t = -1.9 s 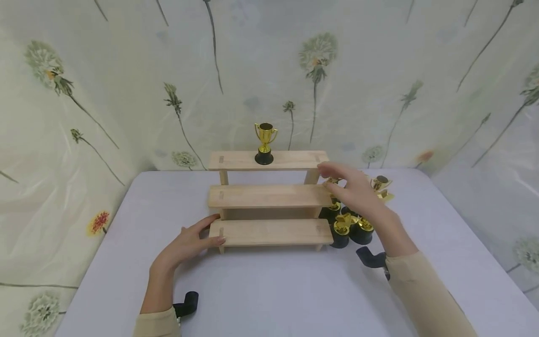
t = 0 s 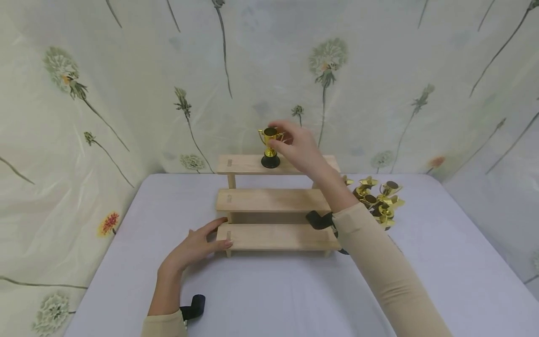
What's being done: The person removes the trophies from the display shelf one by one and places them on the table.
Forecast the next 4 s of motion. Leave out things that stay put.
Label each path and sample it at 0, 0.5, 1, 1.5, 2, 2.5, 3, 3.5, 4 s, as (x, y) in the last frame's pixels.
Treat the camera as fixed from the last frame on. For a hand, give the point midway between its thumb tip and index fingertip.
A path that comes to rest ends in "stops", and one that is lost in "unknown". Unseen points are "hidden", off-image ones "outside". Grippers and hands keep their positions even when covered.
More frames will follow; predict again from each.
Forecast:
small gold cup trophy with black base: (270, 148) (274, 152) (285, 163) (305, 178) (341, 192) (378, 193) (405, 196) (410, 216) (399, 226)
right hand: (278, 136) (284, 140) (295, 149) (318, 166) (353, 180) (392, 182) (421, 187) (417, 208) (409, 220)

